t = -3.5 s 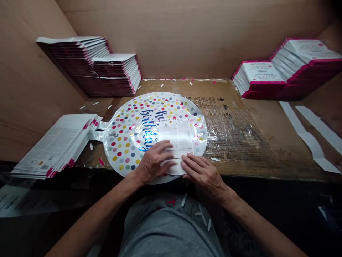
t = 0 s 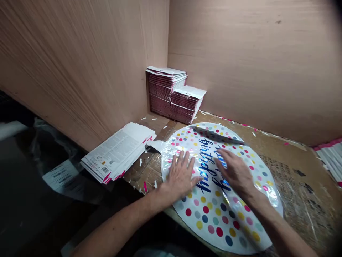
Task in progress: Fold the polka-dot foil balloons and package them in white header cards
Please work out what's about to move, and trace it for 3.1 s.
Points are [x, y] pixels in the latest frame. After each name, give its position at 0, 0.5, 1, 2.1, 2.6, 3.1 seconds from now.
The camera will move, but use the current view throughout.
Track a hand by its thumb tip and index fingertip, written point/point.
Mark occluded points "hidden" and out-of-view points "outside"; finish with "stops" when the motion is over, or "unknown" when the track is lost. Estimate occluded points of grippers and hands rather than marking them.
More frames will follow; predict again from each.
polka-dot birthday foil balloon: [218, 182] [217, 177] [214, 175] [232, 185] stops
left hand: [201, 175]/[194, 157] [193, 196]/[195, 195] [206, 181]/[203, 166] [221, 189]/[214, 167] [223, 190]/[213, 167] [218, 192]/[218, 174]
right hand: [214, 160]/[214, 153] [159, 146]/[164, 151] [170, 135]/[173, 138] [168, 140]/[173, 139] [165, 141]/[169, 140] [187, 137]/[187, 142]

